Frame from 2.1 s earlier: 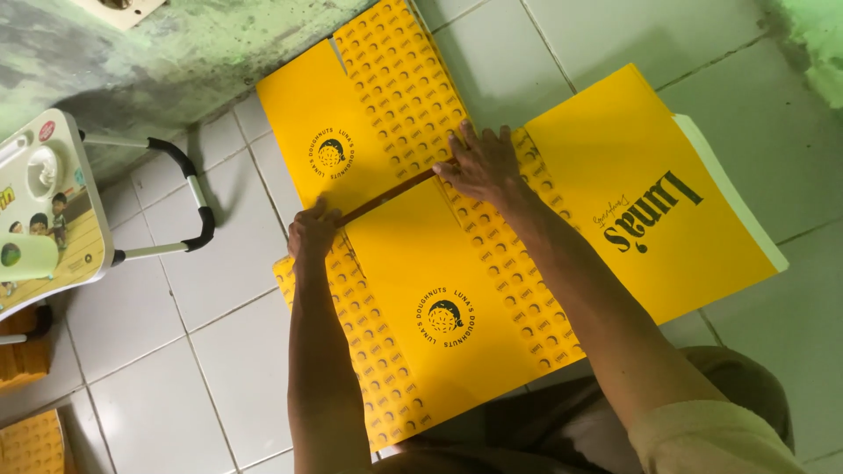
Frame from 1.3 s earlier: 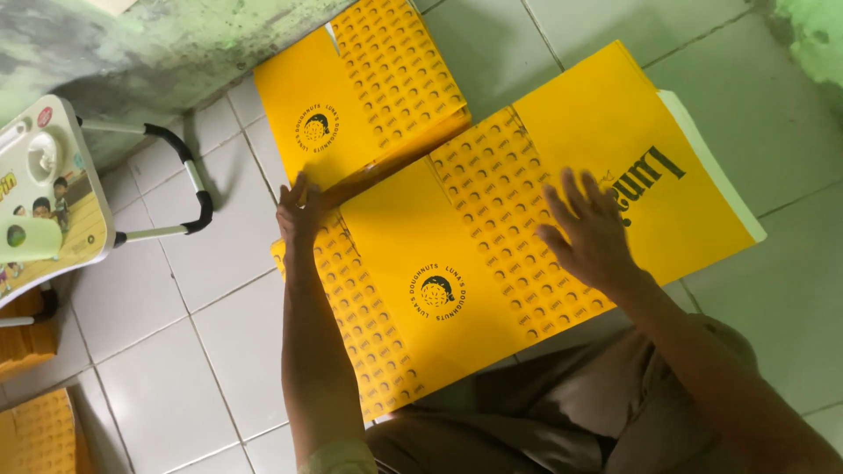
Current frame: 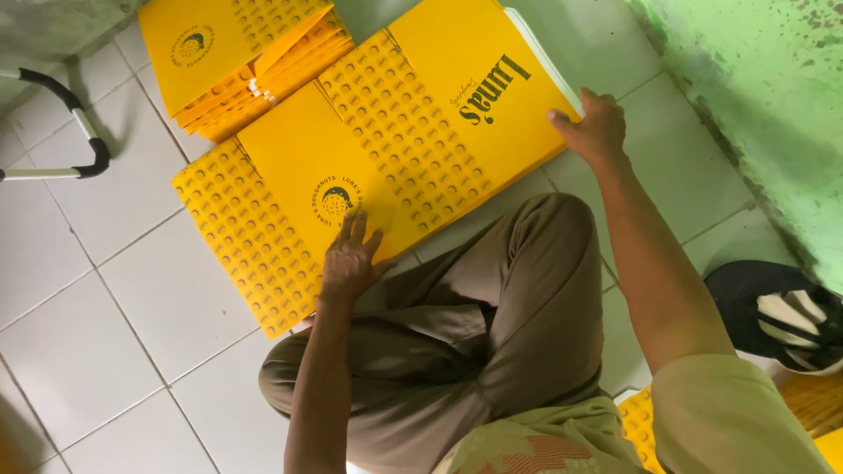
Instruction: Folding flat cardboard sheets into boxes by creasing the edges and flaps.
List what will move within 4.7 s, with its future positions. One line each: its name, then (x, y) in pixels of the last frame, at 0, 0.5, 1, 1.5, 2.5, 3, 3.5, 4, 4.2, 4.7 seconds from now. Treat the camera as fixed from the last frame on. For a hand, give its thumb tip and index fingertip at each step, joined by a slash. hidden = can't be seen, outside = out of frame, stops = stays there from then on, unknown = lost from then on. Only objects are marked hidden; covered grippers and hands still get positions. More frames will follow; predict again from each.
yellow printed cardboard box sheet with white inside: (389, 151) (387, 148) (490, 107) (452, 120) (387, 144) (378, 152) (393, 153) (381, 164) (376, 169) (372, 168)
left hand: (403, 261)/(380, 234) (375, 239)/(373, 230) (399, 275)/(382, 254) (206, 260)/(252, 233) (251, 279)/(223, 273) (298, 296)/(265, 260) (298, 308)/(303, 293) (265, 320)/(268, 314) (269, 317)/(270, 311) (267, 311)/(269, 309)
right hand: (554, 117)/(581, 96) (578, 89)/(588, 108) (662, 30)/(664, 28) (241, 350)/(122, 369) (419, 252)/(395, 234) (399, 230)/(397, 230) (385, 246)/(374, 246) (342, 270)/(341, 268) (328, 274)/(327, 273) (326, 271)/(336, 275)

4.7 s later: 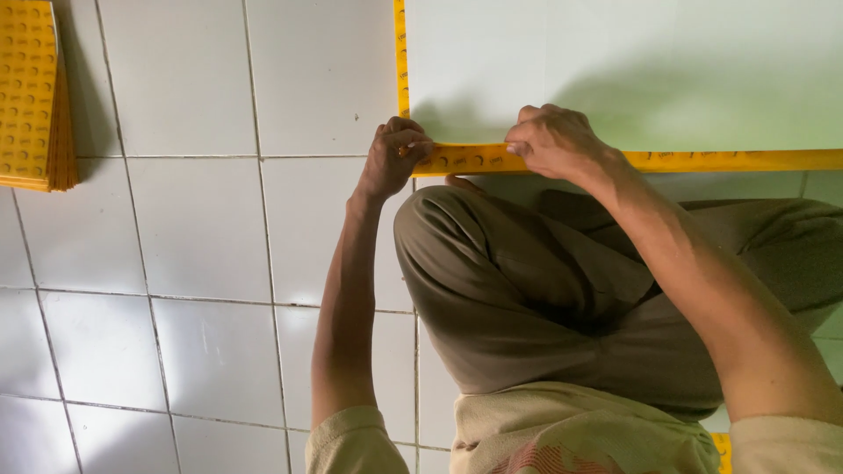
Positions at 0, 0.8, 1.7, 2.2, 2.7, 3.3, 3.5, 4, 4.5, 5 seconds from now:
yellow printed cardboard box sheet with white inside: (632, 59) (613, 61) (632, 72) (632, 73) (623, 63) (621, 52) (627, 52) (667, 71) (671, 82) (666, 71)
left hand: (430, 145)/(432, 144) (428, 149)/(428, 146) (443, 134)/(439, 139) (444, 135)/(443, 134) (438, 136)/(433, 125) (494, 141)/(448, 126) (482, 127)/(425, 125) (484, 132)/(414, 131) (480, 143)/(415, 135) (509, 134)/(438, 128)
right hand: (517, 143)/(524, 153) (510, 145)/(511, 153) (542, 134)/(550, 148) (529, 133)/(546, 142) (502, 135)/(526, 129) (497, 125)/(517, 119) (503, 123)/(517, 122) (484, 180)/(494, 142) (559, 193)/(571, 141) (591, 197)/(612, 123)

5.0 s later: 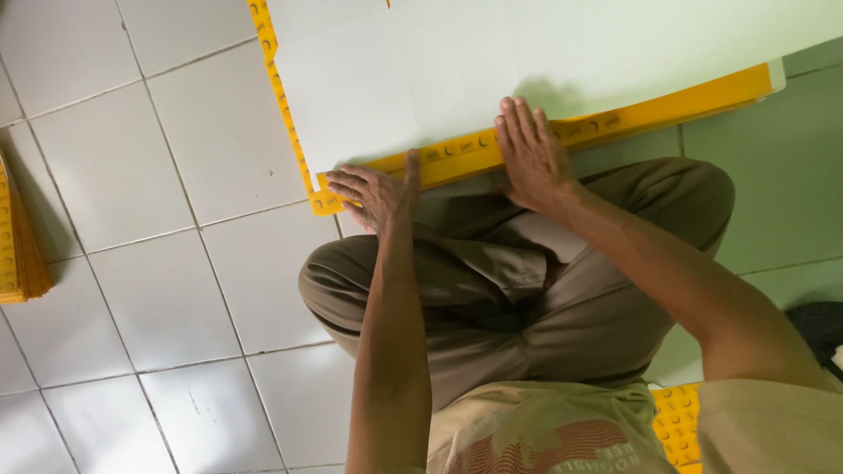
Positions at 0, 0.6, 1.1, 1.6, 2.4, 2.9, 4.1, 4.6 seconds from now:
yellow printed cardboard box sheet with white inside: (527, 55) (533, 64) (523, 62) (522, 38) (510, 47) (513, 38) (517, 33) (510, 29)
left hand: (405, 154)/(342, 166) (429, 154)/(354, 171) (445, 137)/(378, 154) (460, 137)/(378, 153) (484, 125)/(402, 141) (481, 130)/(399, 145) (475, 126)/(410, 131) (480, 126)/(402, 136)
right hand: (508, 187)/(495, 117) (552, 188)/(535, 126) (508, 193)/(512, 116) (591, 176)/(577, 112) (522, 186)/(528, 111) (599, 160)/(596, 97) (494, 179)/(492, 119) (671, 119)/(699, 43)

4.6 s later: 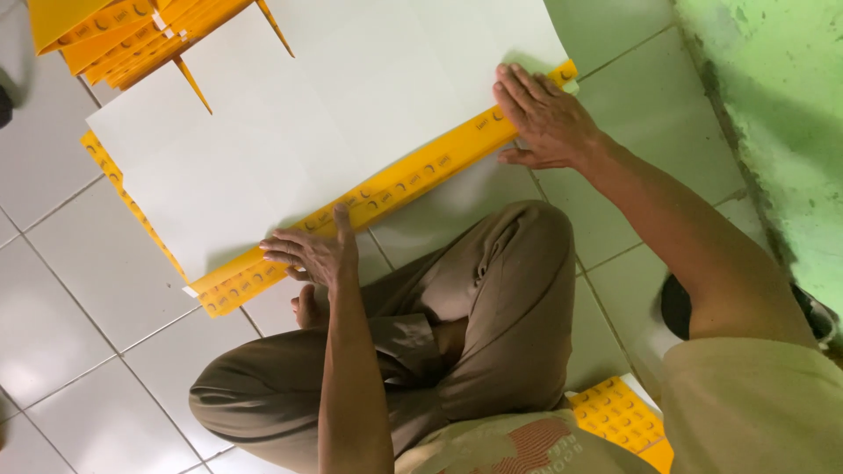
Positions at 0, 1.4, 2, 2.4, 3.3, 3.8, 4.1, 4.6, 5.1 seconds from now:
yellow printed cardboard box sheet with white inside: (329, 121) (351, 108) (358, 125) (370, 125) (373, 117) (350, 124) (360, 120) (362, 150) (308, 231)
left hand: (341, 205)/(274, 234) (313, 256)/(276, 234) (307, 235)/(253, 257) (306, 241)/(249, 260) (391, 220)/(369, 189) (428, 203)/(404, 171) (474, 150)/(457, 120) (378, 186)/(380, 179) (287, 284)/(263, 238)
right hand: (497, 161)/(497, 89) (343, 256)/(302, 230) (481, 196)/(469, 132) (569, 106)/(600, 48) (599, 56)/(600, 54) (535, 81)/(542, 79) (542, 80)/(555, 73) (583, 82)/(599, 40) (613, 159)/(625, 142)

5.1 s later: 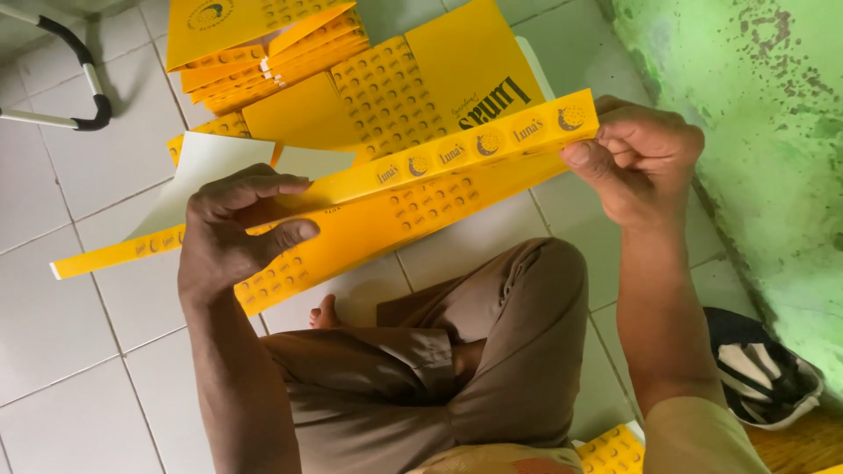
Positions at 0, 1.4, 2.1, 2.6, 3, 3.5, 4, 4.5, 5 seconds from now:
yellow printed cardboard box sheet with white inside: (342, 182) (343, 169) (338, 170) (337, 165) (343, 163) (390, 146) (389, 128) (403, 131) (407, 143)
left hand: (314, 231)/(304, 191) (418, 213)/(424, 201) (420, 244)/(405, 205) (329, 292)/(276, 252) (330, 273)/(316, 231) (369, 259)/(360, 237) (369, 267)/(339, 229) (314, 246)/(278, 246) (318, 243)/(262, 263)
right hand: (569, 155)/(576, 141) (526, 147)/(533, 141) (434, 227)/(409, 188) (428, 232)/(423, 175) (402, 233)/(378, 203) (450, 193)/(456, 192) (369, 261)/(356, 217) (450, 208)/(464, 160) (533, 135)/(582, 122)

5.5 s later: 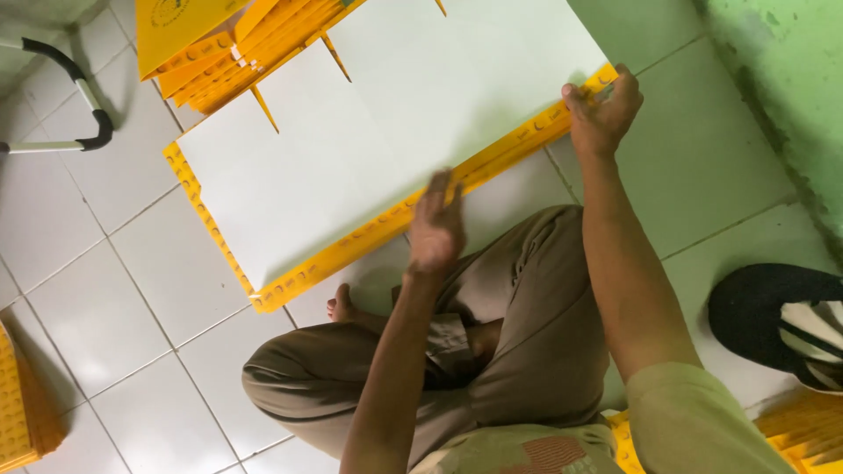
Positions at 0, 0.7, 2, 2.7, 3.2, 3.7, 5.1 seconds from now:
yellow printed cardboard box sheet with white inside: (389, 134) (394, 127) (340, 155) (342, 143) (340, 134) (348, 127) (341, 156)
left hand: (452, 206)/(451, 184) (521, 166)/(515, 133) (445, 175)/(426, 127) (436, 186)/(434, 172) (438, 178)/(431, 172) (438, 174)/(429, 166) (327, 246)/(317, 253)
right hand: (560, 85)/(603, 73) (574, 91)/(593, 87) (467, 179)/(449, 169) (455, 215)/(443, 162) (446, 98)/(461, 50) (411, 19)/outside (427, 249)/(412, 189)

